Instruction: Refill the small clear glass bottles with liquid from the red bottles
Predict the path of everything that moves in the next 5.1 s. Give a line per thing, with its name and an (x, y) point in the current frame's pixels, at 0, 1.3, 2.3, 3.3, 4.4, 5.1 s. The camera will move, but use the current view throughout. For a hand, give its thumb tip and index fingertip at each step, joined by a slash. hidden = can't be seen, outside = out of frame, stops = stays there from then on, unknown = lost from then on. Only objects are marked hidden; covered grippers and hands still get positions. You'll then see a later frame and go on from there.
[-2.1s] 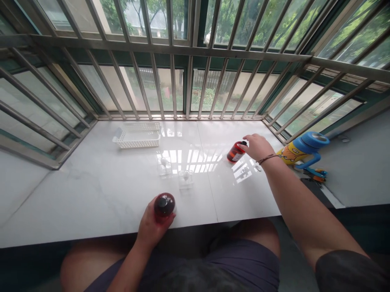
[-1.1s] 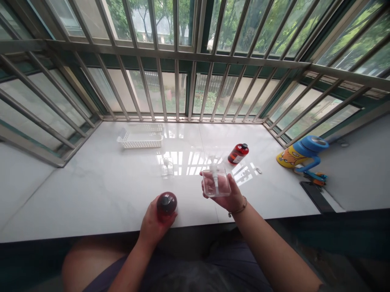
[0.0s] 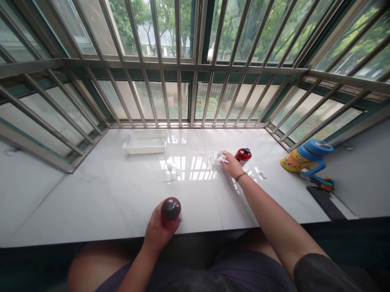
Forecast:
dark red bottle with black cap: (171, 212) (175, 195) stops
clear square glass bottle: (171, 173) (216, 199) (207, 206) (206, 207) (211, 210) (212, 210)
white pump head with tube: (170, 167) (218, 198) (210, 202) hidden (213, 206) (214, 206)
left hand: (177, 217)/(165, 201) (182, 204)/(165, 187) (211, 211)/(209, 195) (213, 214)/(207, 197) stops
right hand: (221, 161)/(221, 152) (215, 208)/(214, 188) (206, 204)/(207, 201) (204, 204)/(212, 203) (212, 210)/(222, 190) (215, 211)/(224, 188)

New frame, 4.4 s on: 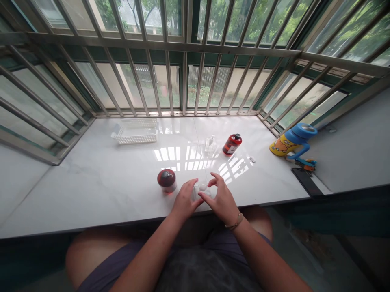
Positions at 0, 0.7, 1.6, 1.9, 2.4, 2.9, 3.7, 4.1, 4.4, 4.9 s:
white pump head with tube: (203, 188) (204, 188) (203, 187) (204, 188) (204, 188) (212, 185) (211, 185) (209, 185) (209, 186) (211, 189)
right hand: (202, 193)/(211, 174) (206, 193)/(213, 171) (205, 193)/(215, 174) (203, 190)/(211, 174) (202, 193)/(210, 173) (213, 190)/(220, 174) (212, 188)/(212, 179) (212, 189)/(210, 180) (212, 189)/(209, 180) (204, 190)/(209, 184)

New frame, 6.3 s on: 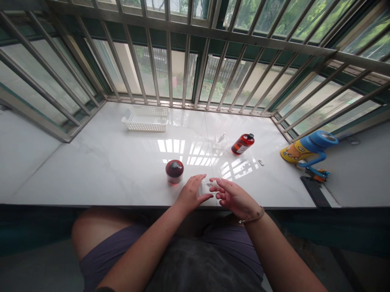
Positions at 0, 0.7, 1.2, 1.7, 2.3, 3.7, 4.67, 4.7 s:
clear square glass bottle: (207, 187) (207, 187) (208, 187) (208, 187) (208, 189) (212, 184) (215, 187) (215, 187)
white pump head with tube: (215, 184) (217, 184) (216, 182) (211, 184) (214, 183) (220, 179) stops
left hand: (211, 196)/(207, 176) (212, 197)/(208, 177) (213, 198)/(209, 177) (212, 188)/(213, 183) (213, 188)/(214, 183) (223, 190)/(217, 174) (225, 186)/(223, 181) (225, 186)/(223, 181)
right hand: (216, 179)/(212, 181) (219, 175)/(213, 180) (214, 178)/(215, 182) (209, 185)/(210, 185) (212, 185)/(212, 183) (225, 179)/(222, 173) (227, 183)/(225, 179) (227, 183)/(225, 179)

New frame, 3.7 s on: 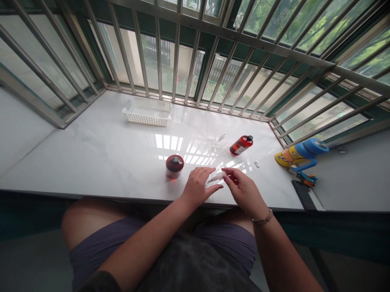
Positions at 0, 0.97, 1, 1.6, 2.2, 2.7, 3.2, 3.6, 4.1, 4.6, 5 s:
white pump head with tube: (219, 176) (221, 178) (221, 178) (217, 181) hidden hidden (215, 181) (216, 183) (227, 176) stops
left hand: (222, 188)/(217, 171) (224, 184)/(222, 179) (224, 184)/(222, 179) (219, 185)/(220, 180) (218, 185)/(219, 184) (218, 187)/(219, 183) (219, 186)/(218, 181) (218, 188)/(220, 181) (221, 200)/(216, 172) stops
right hand: (225, 176)/(222, 171) (226, 180)/(224, 176) (226, 180)/(224, 177) (215, 183)/(216, 184) (216, 185)/(212, 185) (218, 186)/(211, 184) (220, 185)/(213, 176) (216, 186)/(213, 182) (232, 175)/(229, 171) (237, 176)/(235, 171) (230, 181)/(228, 174)

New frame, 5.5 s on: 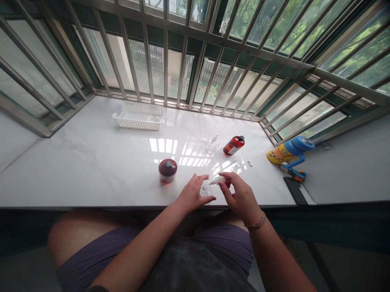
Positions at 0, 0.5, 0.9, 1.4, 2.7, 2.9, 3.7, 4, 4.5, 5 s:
clear square glass bottle: (206, 190) (204, 191) (200, 192) (211, 189) (215, 193) (214, 192) (207, 188) hidden hidden hidden
white pump head with tube: (219, 180) (209, 186) (208, 187) (227, 179) (220, 175) (219, 176) (215, 181) (216, 188) (216, 198) (212, 205)
left hand: (214, 199)/(210, 177) (210, 205)/(206, 176) (206, 204)/(203, 181) (219, 200)/(212, 174) (216, 192)/(207, 178) (216, 196)/(207, 179) (211, 192)/(211, 176) (212, 190)/(214, 185) (215, 203)/(209, 199) (215, 208)/(206, 204)
right hand: (221, 184)/(219, 176) (210, 190)/(206, 184) (210, 189)/(208, 183) (229, 184)/(226, 174) (237, 177)/(226, 168) (225, 181)/(222, 170) (212, 185)/(213, 181) (214, 190)/(215, 188) (220, 201)/(216, 195) (213, 196)/(214, 213)

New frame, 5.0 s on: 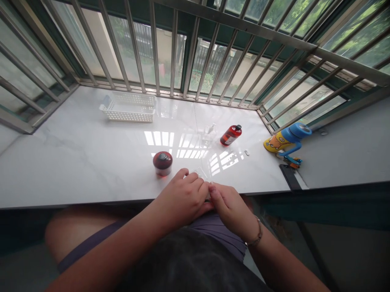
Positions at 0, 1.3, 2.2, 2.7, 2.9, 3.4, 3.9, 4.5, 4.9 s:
white pump head with tube: (208, 195) (203, 201) (205, 201) (203, 209) (203, 212) (199, 205) (197, 202) (196, 197) (197, 195)
left hand: (211, 199)/(202, 195) (208, 209)/(197, 206) (208, 209)/(200, 205) (210, 218)/(197, 221) (210, 221)/(199, 226) (202, 214)/(193, 213) (201, 211)/(192, 207) (199, 206)/(193, 203) (200, 205)/(192, 201)
right hand: (209, 187)/(211, 203) (208, 201)/(209, 209) (210, 198)/(207, 206) (208, 213)/(205, 209) (210, 216)/(204, 208) (209, 212)/(204, 200) (205, 203)/(206, 197) (209, 212)/(202, 207) (208, 205)/(202, 188)

